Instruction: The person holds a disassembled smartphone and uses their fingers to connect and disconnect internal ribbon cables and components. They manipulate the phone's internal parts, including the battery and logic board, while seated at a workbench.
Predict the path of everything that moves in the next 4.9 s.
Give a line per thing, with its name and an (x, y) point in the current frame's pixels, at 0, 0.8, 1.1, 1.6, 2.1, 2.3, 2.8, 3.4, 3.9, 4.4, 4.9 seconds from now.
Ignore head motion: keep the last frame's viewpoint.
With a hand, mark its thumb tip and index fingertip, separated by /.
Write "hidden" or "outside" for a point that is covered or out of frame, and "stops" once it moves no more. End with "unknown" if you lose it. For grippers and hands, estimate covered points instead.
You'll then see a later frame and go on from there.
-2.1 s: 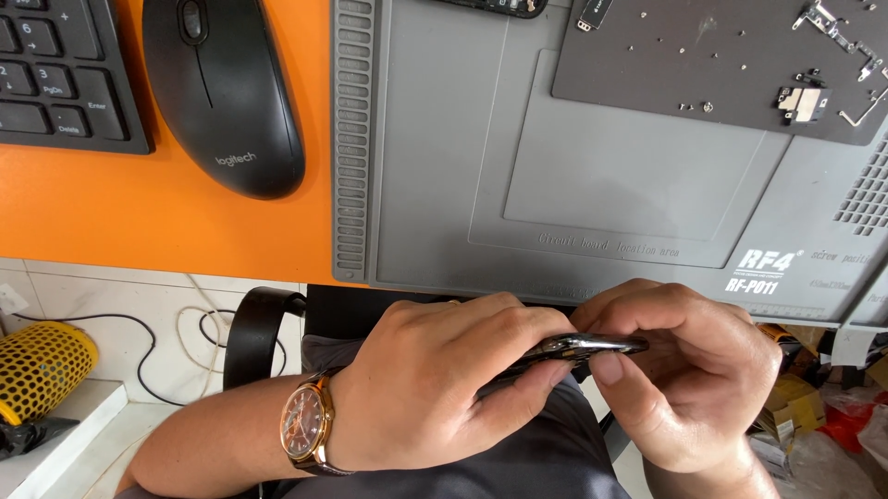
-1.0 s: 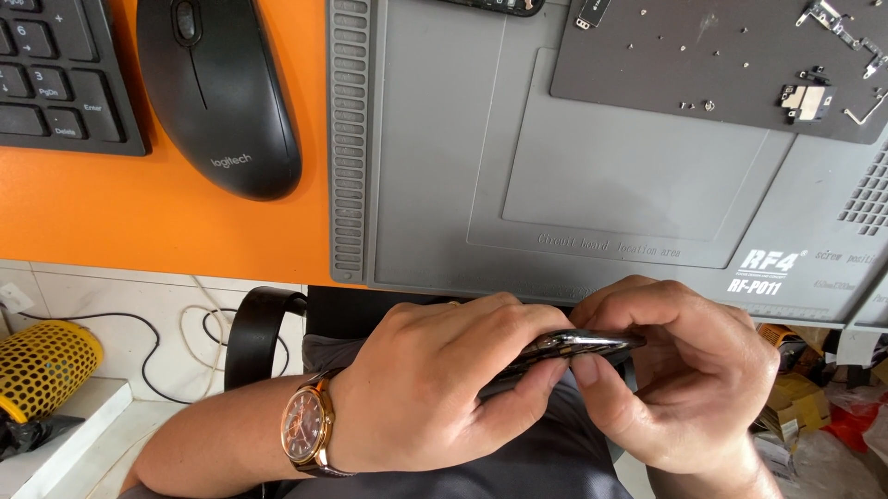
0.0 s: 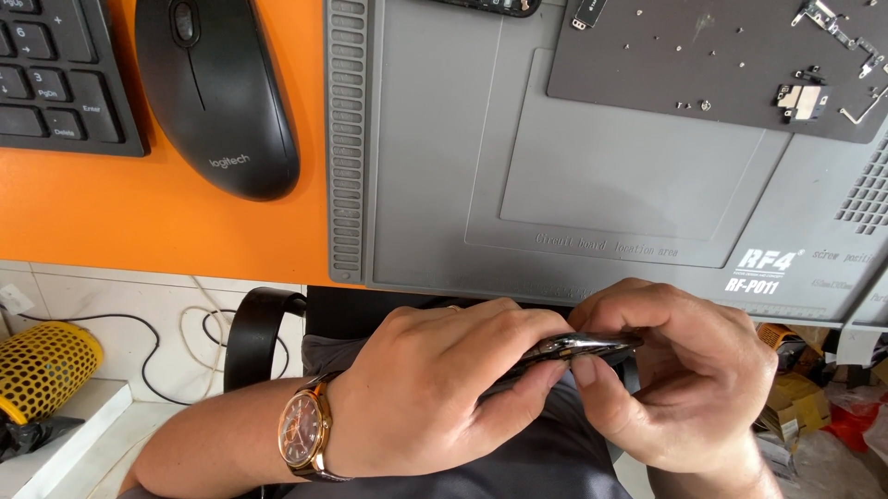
opened smartphone housing: (566, 351) (574, 352) (576, 351) (573, 344) (552, 281) (539, 223) (556, 244) (566, 239) (585, 254) (571, 243) (433, 338)
left hand: (555, 361)/(561, 330) (564, 362)/(564, 332) (566, 362)/(568, 331) (560, 356)/(562, 325) (519, 297)/(533, 242) (504, 299)/(515, 198) (487, 348)/(495, 290) (450, 312)/(441, 247) (524, 227)/(605, 226) (575, 226)/(603, 198) (577, 484)/(684, 290)
right hand: (579, 346)/(592, 327) (608, 352)/(605, 328) (608, 348)/(605, 332) (584, 344)/(598, 327) (663, 334)/(628, 229) (587, 368)/(632, 239) (560, 305)/(634, 216) (578, 376)/(590, 353) (671, 275)/(713, 241) (628, 264)/(656, 240) (570, 222)/(592, 197)

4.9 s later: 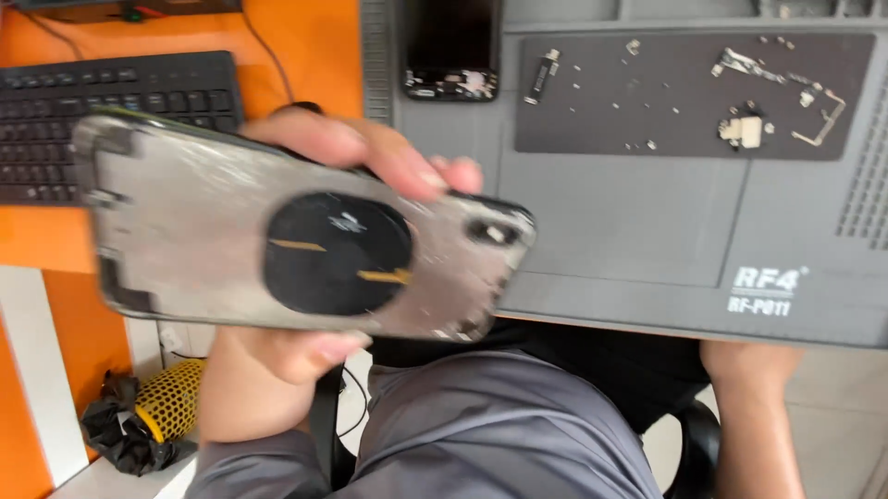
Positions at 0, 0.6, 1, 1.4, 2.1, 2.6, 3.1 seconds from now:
opened smartphone housing: (305, 233) (324, 374) (372, 365) (446, 242) (442, 227) stops
left hand: (416, 349)/(437, 217) (360, 459)/(406, 351) (396, 356)/(486, 306) (438, 266)/(502, 237) (383, 216)/(404, 221) (327, 245)/(328, 228) (326, 241)/(334, 222)
right hand: (612, 261)/(634, 236) (613, 256)/(635, 232) (609, 254)/(630, 233) (670, 311)/(703, 287) (655, 402)/(617, 346) (758, 134)/(774, 101) (771, 140)/(795, 143)

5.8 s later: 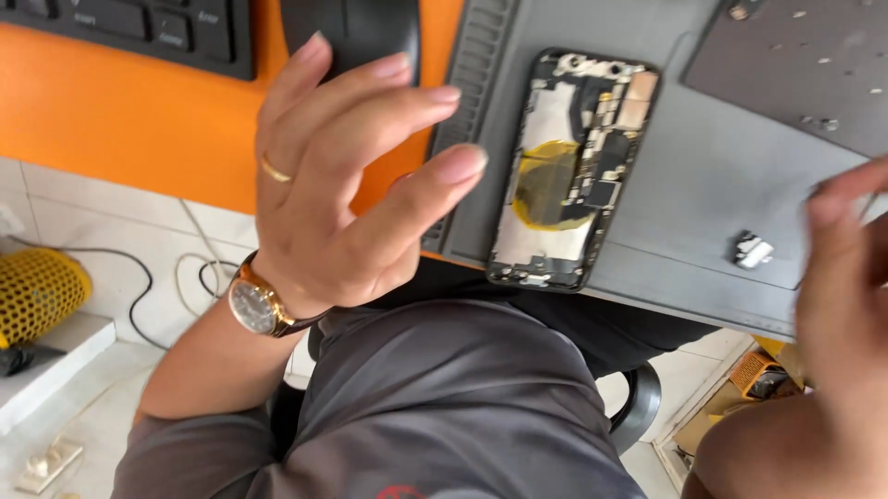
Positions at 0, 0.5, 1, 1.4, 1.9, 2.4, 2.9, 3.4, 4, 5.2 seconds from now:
opened smartphone housing: (572, 171) (572, 171) (572, 171) (587, 164) (591, 163) (587, 164) (581, 165) (568, 170) stops
silver and black speaker module: (752, 251) (752, 251) (752, 251) (752, 251) (752, 251) (752, 251) (752, 251) (752, 251) (731, 274) (545, 268)
left hand: (440, 161)/(468, 155) (429, 168)/(487, 164) (504, 212)/(505, 200) (499, 272)/(520, 250) (507, 275)/(524, 253) (501, 282)/(512, 262) (498, 295)/(511, 258) (510, 305)/(510, 274) (505, 310)/(524, 260) (532, 319)/(538, 237)

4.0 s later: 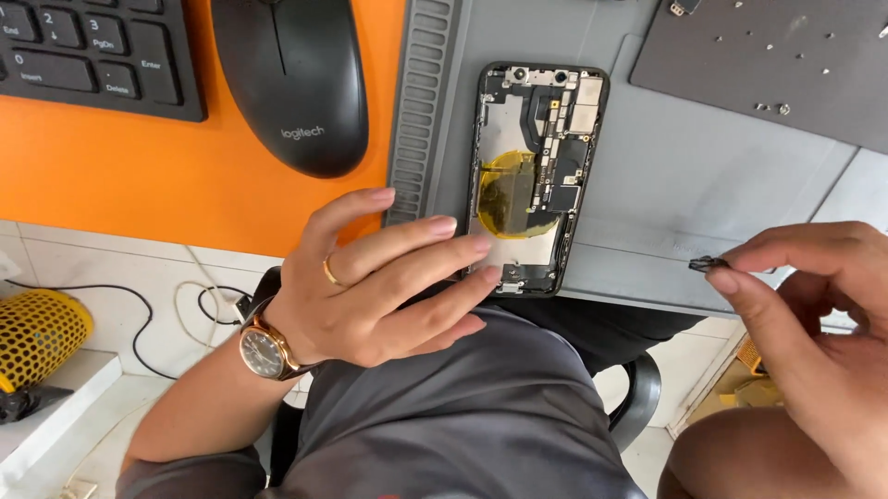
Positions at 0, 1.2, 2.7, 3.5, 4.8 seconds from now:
opened smartphone housing: (534, 180) (534, 177) (507, 181) (499, 191) (496, 212)
silver and black speaker module: (708, 263) (524, 275) (539, 280) (567, 278) (558, 249)
left hand: (482, 323)/(497, 272) (511, 328)/(510, 247) (498, 256)/(479, 199) (481, 247)/(464, 187) (491, 326)/(497, 269)
right hand: (717, 274)/(737, 267) (539, 268)/(538, 268) (585, 266)/(549, 261) (612, 277)/(586, 261) outside

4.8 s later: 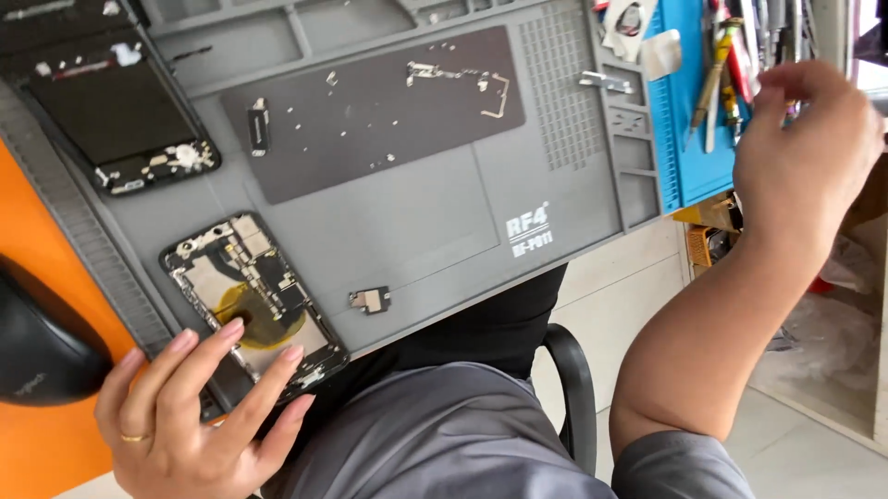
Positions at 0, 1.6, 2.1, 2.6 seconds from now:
opened smartphone housing: (254, 308) (239, 295) stops
left hand: (308, 402)/(291, 350) (199, 403)/(154, 371) (193, 389)/(163, 368) (184, 396)/(155, 370)

